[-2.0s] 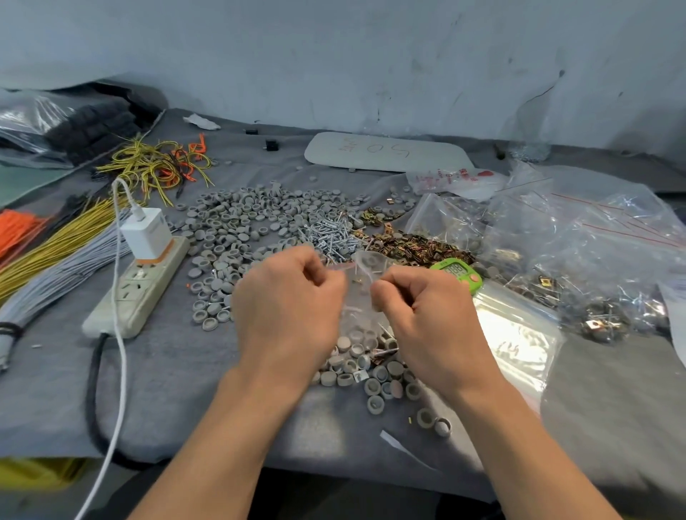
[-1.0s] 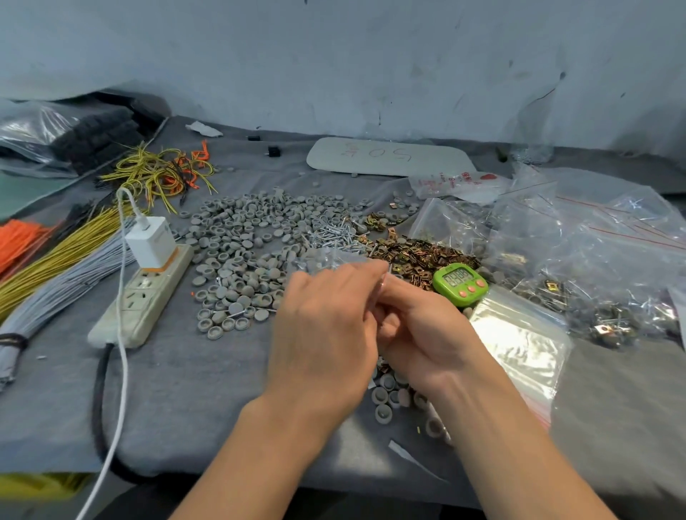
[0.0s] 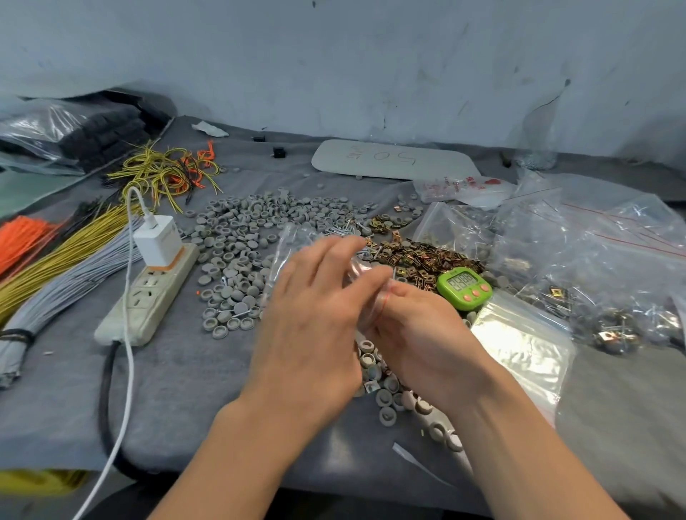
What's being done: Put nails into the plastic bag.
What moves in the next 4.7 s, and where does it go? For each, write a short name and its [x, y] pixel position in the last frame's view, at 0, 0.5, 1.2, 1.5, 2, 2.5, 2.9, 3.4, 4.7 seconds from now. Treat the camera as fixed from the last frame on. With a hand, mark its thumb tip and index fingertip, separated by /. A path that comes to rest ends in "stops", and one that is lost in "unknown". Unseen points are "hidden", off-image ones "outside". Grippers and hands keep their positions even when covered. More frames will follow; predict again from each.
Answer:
small clear zip bag: [305, 257] [317, 291] [322, 312] [312, 294] [239, 255] [320, 305] [257, 267] [306, 297] [290, 282]
left hand: [340, 336]/[383, 271] [320, 313]/[317, 253] [317, 333]/[331, 277] [329, 323]/[328, 267] [278, 266]/[252, 225] [334, 320]/[333, 268] [286, 289]/[258, 237] [307, 321]/[308, 262] [302, 303]/[290, 254]
right hand: [356, 301]/[334, 280] [389, 302]/[373, 302] [337, 300]/[331, 298] [356, 277]/[339, 259] [371, 330]/[363, 326] [322, 304]/[313, 265] [355, 326]/[344, 328] [342, 300]/[344, 297] [357, 346]/[349, 349]

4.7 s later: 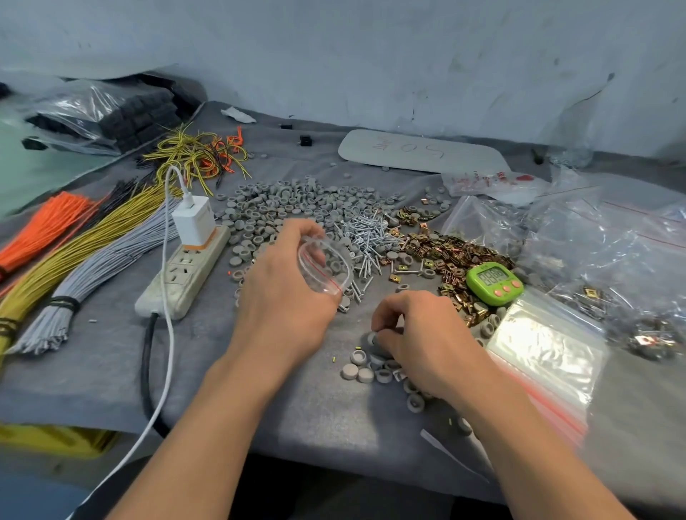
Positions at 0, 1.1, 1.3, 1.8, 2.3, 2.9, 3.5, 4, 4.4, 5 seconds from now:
small clear zip bag: [324, 266] [318, 258] [343, 272] [357, 278] [315, 258] [359, 286] [295, 251] [295, 259] [316, 270] [316, 260]
silver nail: [406, 272] [406, 272] [406, 272] [406, 272] [406, 272] [385, 277] [366, 282] [368, 284] [368, 256] hidden
left hand: [334, 288]/[326, 237] [331, 276]/[318, 223] [346, 295]/[344, 240] [369, 298]/[368, 252] [323, 271]/[317, 225] [366, 304]/[370, 248] [302, 270]/[290, 215] [300, 275]/[291, 222] [317, 288]/[313, 235] [330, 283]/[318, 240]
right hand: [385, 333]/[378, 335] [383, 335]/[390, 340] [383, 299]/[386, 304] [385, 266]/[379, 264] [374, 341]/[374, 348] [351, 282]/[351, 279] [365, 290]/[360, 280] [367, 287]/[359, 283] [369, 255]/[365, 260] [382, 249]/[374, 241]

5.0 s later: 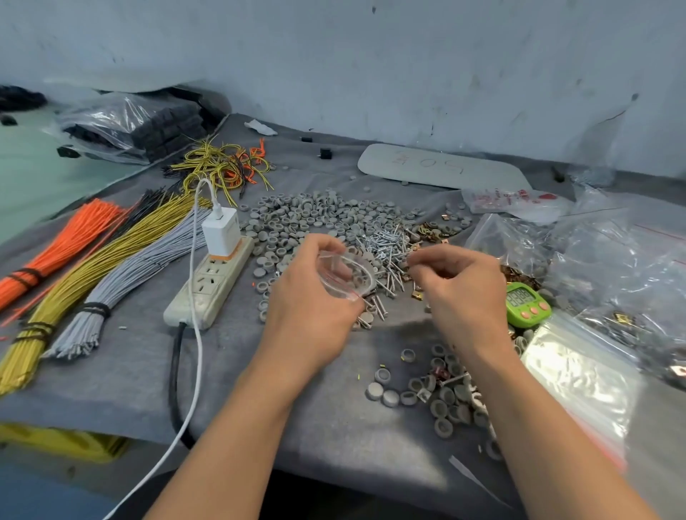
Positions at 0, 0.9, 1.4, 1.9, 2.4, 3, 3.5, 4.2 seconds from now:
small clear zip bag: [344, 276] [360, 295] [337, 278] [338, 285] [339, 278] [320, 274] [325, 276] [332, 284]
silver nail: hidden hidden [375, 306] [380, 263] [380, 267] hidden hidden hidden
left hand: [357, 299]/[347, 257] [358, 310]/[371, 267] [343, 291]/[335, 253] [338, 297]/[333, 258] [343, 293]/[338, 255] [324, 289]/[317, 248] [325, 287]/[319, 249] [331, 300]/[330, 260]
right hand: [409, 266]/[402, 258] [353, 293]/[347, 286] [377, 306]/[375, 308] [384, 261]/[377, 264] [388, 262]/[375, 260] [380, 322]/[361, 314] [396, 312]/[376, 296] [416, 318]/[408, 309]

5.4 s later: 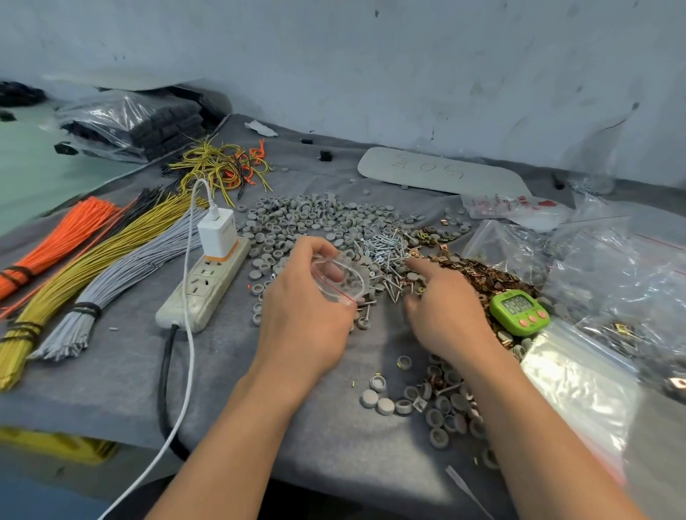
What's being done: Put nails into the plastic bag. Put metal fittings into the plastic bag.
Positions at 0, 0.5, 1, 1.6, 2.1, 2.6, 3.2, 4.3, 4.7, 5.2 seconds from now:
small clear zip bag: [339, 279] [325, 281] [336, 285] [345, 287] [370, 307] [364, 306] [326, 306] [352, 335] [371, 338] [380, 344]
left hand: [342, 301]/[339, 262] [331, 302]/[327, 262] [339, 305]/[337, 261] [347, 305]/[346, 262] [376, 324]/[379, 279] [376, 322]/[380, 275] [348, 299]/[329, 254] [399, 306]/[368, 238] [332, 343]/[354, 298] [354, 353]/[366, 349]
right hand: [410, 296]/[402, 261] [413, 309]/[406, 306] [433, 325]/[414, 315] [430, 304]/[419, 307] [376, 290]/[358, 281] [366, 302]/[354, 292] [421, 317]/[417, 313] [382, 303]/[367, 287] [403, 325]/[390, 315] [419, 334]/[393, 322]

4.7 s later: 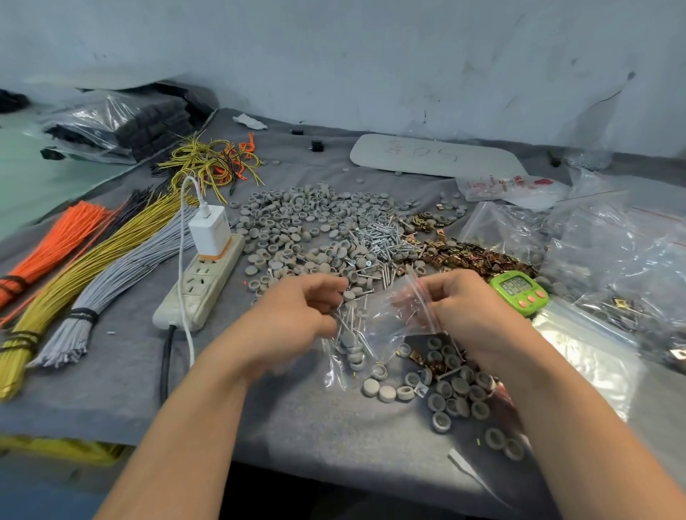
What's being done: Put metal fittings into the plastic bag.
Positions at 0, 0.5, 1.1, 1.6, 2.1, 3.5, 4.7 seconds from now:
small clear zip bag: [370, 327] [379, 333] [375, 338] [373, 338] [369, 335] [328, 238] [367, 261]
left hand: [331, 335]/[350, 288] [354, 344]/[365, 339] [333, 340]/[351, 336] [327, 328]/[351, 330] [306, 297]/[348, 255] [343, 253]/[331, 218] [420, 271]/[383, 254]
right hand: [402, 313]/[387, 304] [418, 320]/[391, 311] [424, 318]/[397, 318] [420, 316]/[394, 316] [392, 323]/[387, 289] [421, 299]/[420, 298] [465, 275]/[458, 267]

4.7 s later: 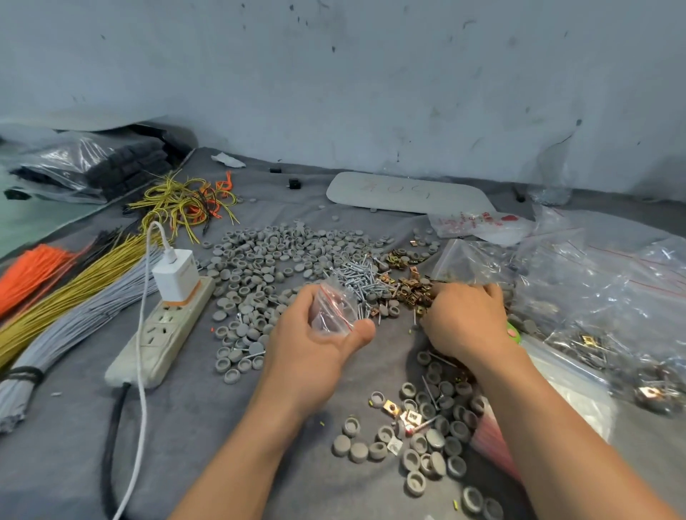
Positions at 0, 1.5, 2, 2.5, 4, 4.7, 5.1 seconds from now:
small clear zip bag: [334, 309] [362, 316] [356, 318] [340, 310] [357, 323] [325, 299] [333, 303]
brass metal fitting: hidden [405, 333] [400, 350] hidden hidden hidden hidden
brass metal fitting: hidden hidden hidden hidden [413, 418] [410, 417] [406, 389]
left hand: [387, 318]/[351, 300] [396, 339]/[390, 319] [389, 340]/[388, 318] [371, 326]/[371, 296] [400, 347]/[383, 315] [365, 311]/[348, 292] [374, 319]/[356, 291]
right hand: [438, 315]/[431, 306] [412, 325]/[399, 341] [400, 346]/[398, 352] [394, 397]/[389, 401] [421, 329]/[412, 329] [410, 407]/[407, 406] [411, 382]/[407, 385]

